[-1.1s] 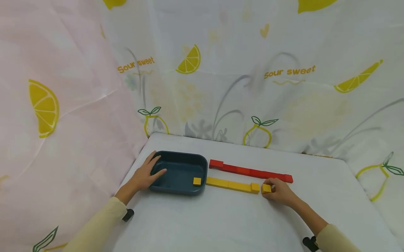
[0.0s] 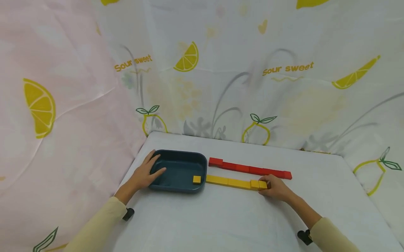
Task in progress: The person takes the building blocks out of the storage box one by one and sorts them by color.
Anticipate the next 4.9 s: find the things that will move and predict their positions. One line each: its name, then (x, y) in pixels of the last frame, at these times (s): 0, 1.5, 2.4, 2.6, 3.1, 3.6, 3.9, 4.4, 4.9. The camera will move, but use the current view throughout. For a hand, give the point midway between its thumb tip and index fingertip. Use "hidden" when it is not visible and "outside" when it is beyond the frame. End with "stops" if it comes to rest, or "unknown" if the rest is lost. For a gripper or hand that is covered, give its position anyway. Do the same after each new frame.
yellow cube block: (197, 180) (197, 180) hidden hidden (186, 173) (187, 167) (202, 167) (244, 169) (270, 176)
right hand: (255, 188) (192, 168) (186, 180) (180, 174) (180, 172) (180, 169) (196, 170) (237, 170) (265, 177)

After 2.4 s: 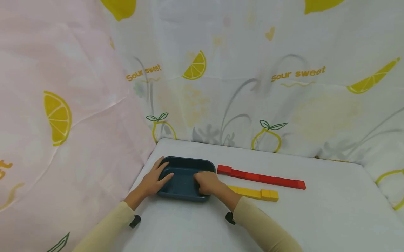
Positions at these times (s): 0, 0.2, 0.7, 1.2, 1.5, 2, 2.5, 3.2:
yellow cube block: hidden hidden (194, 179) (195, 174) (209, 174) (253, 176) (281, 185) hidden
right hand: (193, 187) (188, 181) (188, 178) (188, 176) (203, 177) (246, 178) (276, 186) unknown

